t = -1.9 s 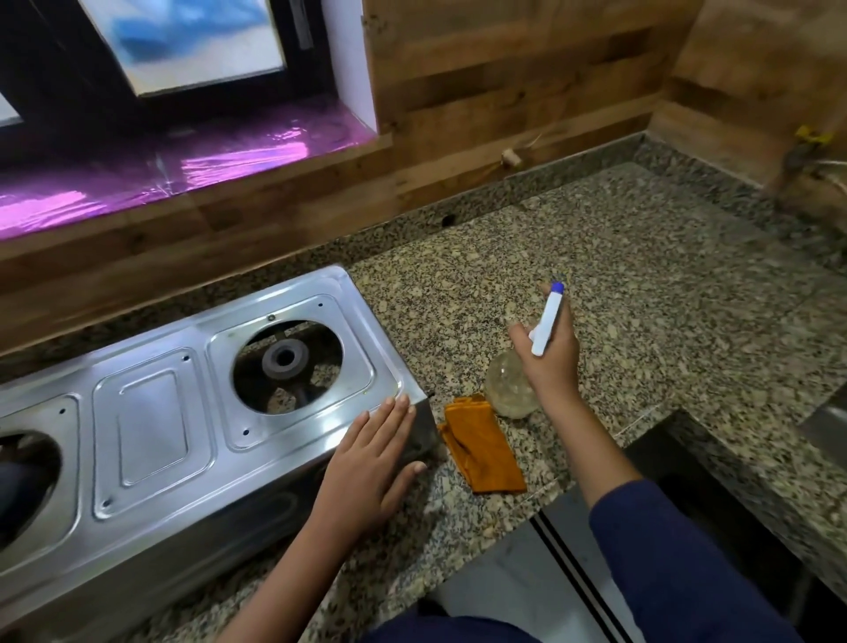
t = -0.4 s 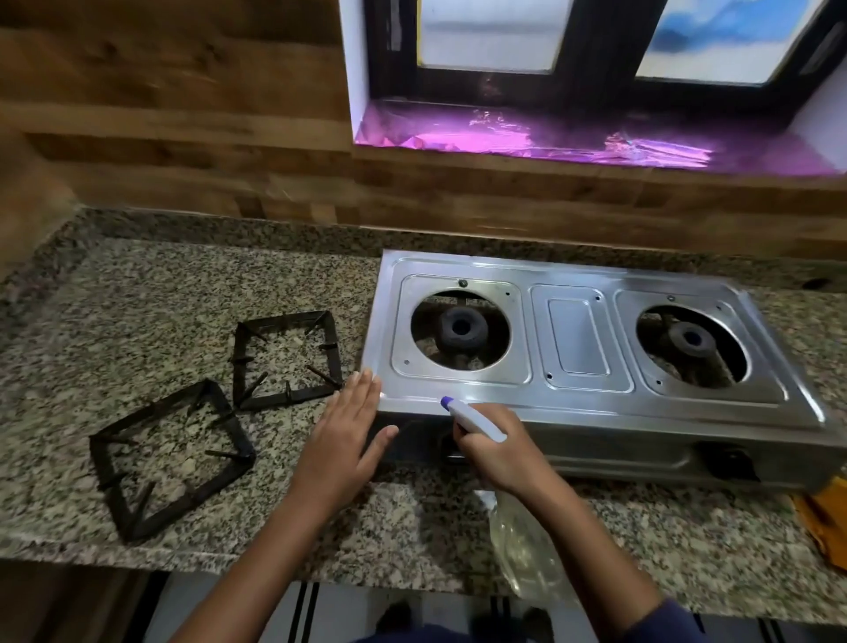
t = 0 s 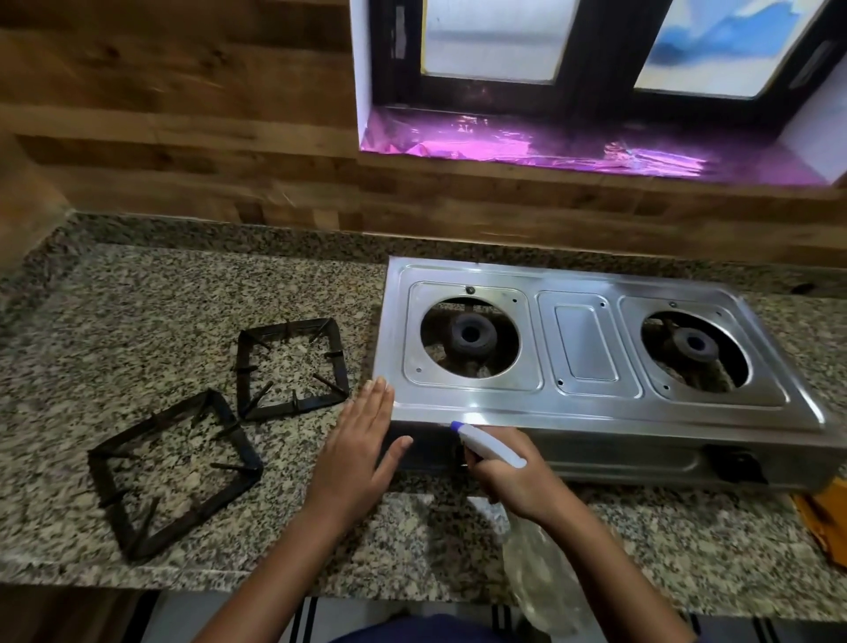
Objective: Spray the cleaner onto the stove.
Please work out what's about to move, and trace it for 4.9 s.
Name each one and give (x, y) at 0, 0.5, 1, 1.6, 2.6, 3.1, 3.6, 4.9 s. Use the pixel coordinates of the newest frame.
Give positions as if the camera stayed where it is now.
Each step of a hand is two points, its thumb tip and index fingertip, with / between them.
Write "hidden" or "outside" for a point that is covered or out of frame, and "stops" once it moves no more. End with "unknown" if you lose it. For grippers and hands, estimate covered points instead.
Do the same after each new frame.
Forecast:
clear spray bottle with white and blue nozzle: (532, 546) (566, 508) (643, 523) (748, 556) outside outside outside outside
left hand: (408, 435)/(389, 385) (417, 397)/(395, 354) (466, 402)/(441, 356) (543, 398)/(522, 355) (676, 402)/(647, 358) (695, 404)/(660, 359) (691, 402)/(653, 355) outside/(813, 409)
right hand: (484, 472)/(488, 469) (532, 448)/(520, 434) (605, 448)/(608, 446) (672, 498)/(656, 479) (839, 520)/(824, 505) outside outside outside

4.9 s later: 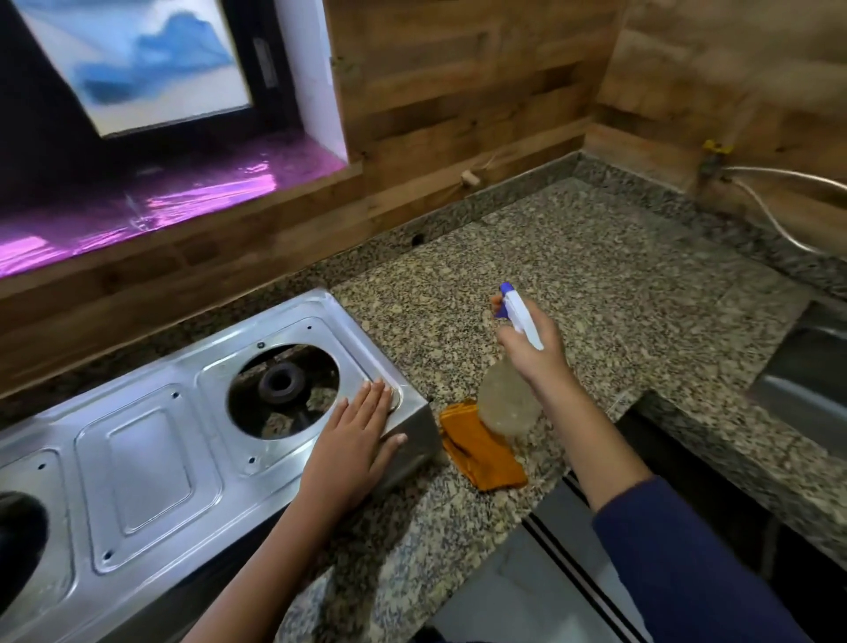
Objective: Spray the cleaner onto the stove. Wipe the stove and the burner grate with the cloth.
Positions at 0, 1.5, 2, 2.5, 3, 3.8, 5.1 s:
clear spray bottle with white and blue nozzle: (513, 378) (515, 348) stops
orange cloth: (480, 448) (466, 392) (380, 389) (334, 412) (344, 398) (374, 400) (204, 364)
left hand: (403, 430)/(389, 386) (406, 383)/(386, 338) (362, 365)/(362, 361) (320, 390)/(317, 372) (330, 430)/(316, 363) (367, 415)/(355, 420) (241, 464)/(218, 448)
right hand: (504, 329)/(492, 309) (460, 354)/(452, 361) (404, 318)/(388, 335) (366, 402)/(385, 358) (367, 435)/(352, 359) (364, 363)/(374, 333) (159, 371)/(161, 341)

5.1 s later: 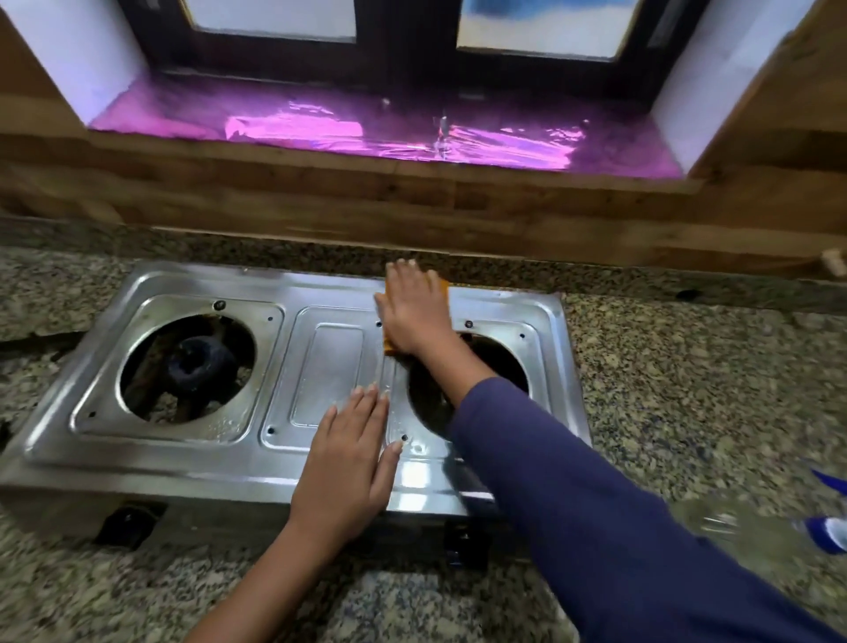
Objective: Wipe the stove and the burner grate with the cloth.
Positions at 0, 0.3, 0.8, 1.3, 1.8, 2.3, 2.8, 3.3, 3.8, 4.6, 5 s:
orange cloth: (414, 313) (453, 309) (516, 306) (337, 294) (381, 381) (321, 409) (405, 437) (460, 459) (501, 454) (559, 397) (478, 292)
left hand: (396, 440)/(385, 402) (396, 441)/(386, 399) (285, 445)/(290, 403) (275, 452)/(275, 397) (276, 456)/(274, 397) (269, 465)/(266, 396) (259, 458)/(266, 393) (293, 457)/(307, 395) (306, 460)/(316, 409) (306, 453)/(317, 408) (308, 452)/(315, 409)
right hand: (379, 295)/(394, 266) (434, 291)/(453, 253) (486, 296)/(521, 274) (307, 315)/(322, 270) (346, 386)/(377, 342) (294, 438)/(310, 381) (362, 461)/(393, 417) (430, 479)/(452, 429) (463, 468)/(493, 422) (532, 396)/(555, 357) (450, 292)/(472, 268)

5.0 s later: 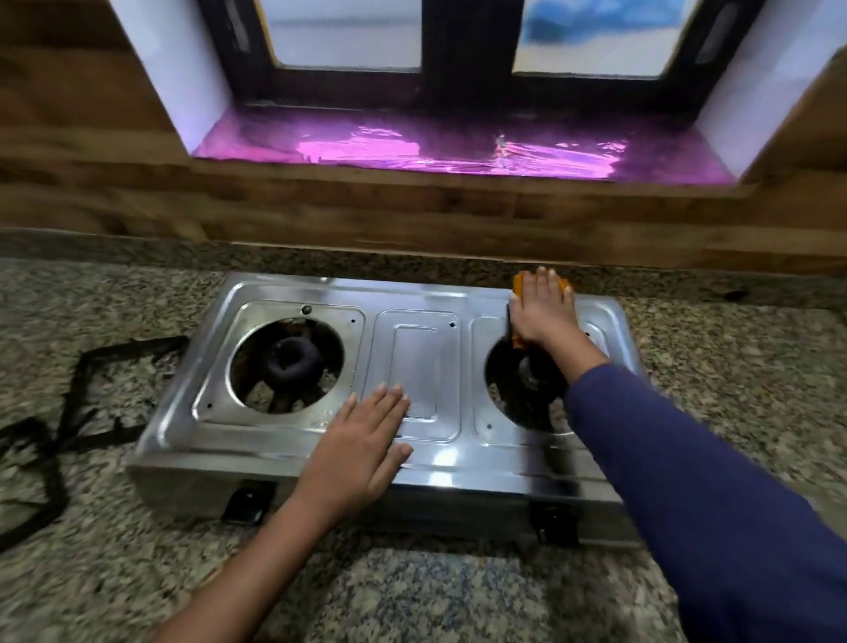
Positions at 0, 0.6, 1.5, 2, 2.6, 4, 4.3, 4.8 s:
orange cloth: (540, 294) (421, 297) (331, 290) (282, 277) (295, 290) (213, 288) (147, 408) (365, 421)
left hand: (407, 438)/(403, 402) (275, 429)/(280, 381) (156, 433)/(158, 375) (162, 435)/(160, 375) (159, 434)/(158, 374) (137, 435)/(151, 376) (38, 350)/(122, 330) (164, 366)/(198, 328)
right hand: (514, 294)/(532, 272) (395, 311)/(422, 277) (312, 304)/(333, 273) (263, 271)/(279, 261) (263, 290)/(292, 261) (190, 303)/(196, 278) (124, 440)/(120, 407) (331, 443)/(370, 400)

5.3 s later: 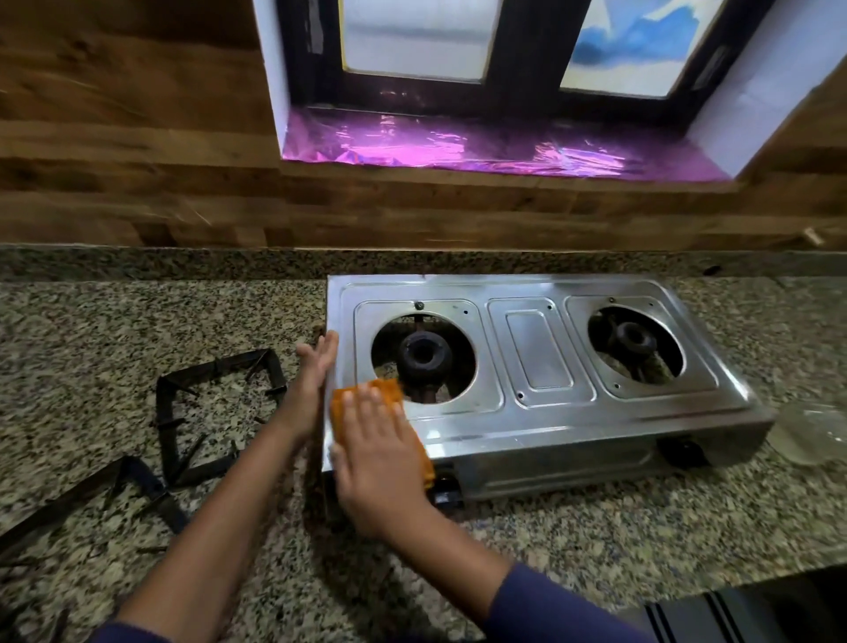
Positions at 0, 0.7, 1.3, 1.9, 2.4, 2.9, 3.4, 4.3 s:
orange cloth: (375, 418) (495, 341) (487, 372) (355, 317) (379, 295) (383, 410) (350, 320) (328, 379)
left hand: (311, 334)/(337, 337) (351, 361)/(341, 330) (356, 362)/(342, 332) (333, 365)/(312, 334) (315, 368)/(297, 337) (269, 350)/(309, 343) (317, 357)/(301, 341) (242, 377)/(287, 364)
right hand: (334, 442)/(350, 389) (476, 348)/(483, 314) (479, 406)/(465, 365) (333, 333)/(341, 297) (356, 308)/(366, 275) (400, 428)/(363, 409) (335, 340)/(332, 299) (326, 409)/(299, 372)

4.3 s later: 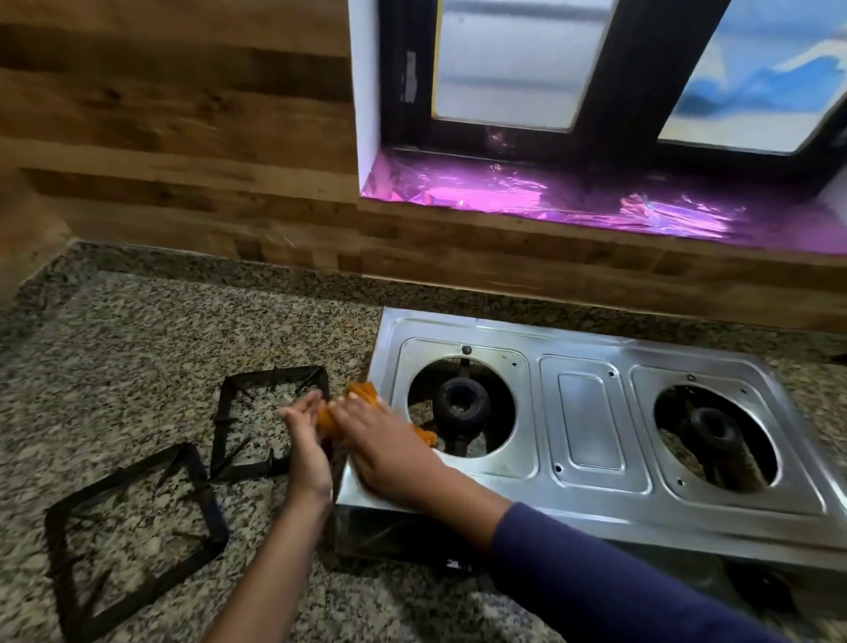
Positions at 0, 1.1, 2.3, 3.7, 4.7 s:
orange cloth: (360, 411) (517, 362) (406, 462) (246, 443) (215, 514)
black square burner grate: (269, 422) (269, 422) (269, 422) (270, 418) (253, 400)
left hand: (281, 397)/(328, 389) (379, 423)/(369, 387) (345, 404)/(370, 396) (249, 396)/(224, 405) (187, 376)/(215, 407)
right hand: (352, 440)/(335, 399) (501, 368)/(502, 340) (376, 492)/(392, 442) (241, 472)/(247, 443) (233, 532)/(215, 500)

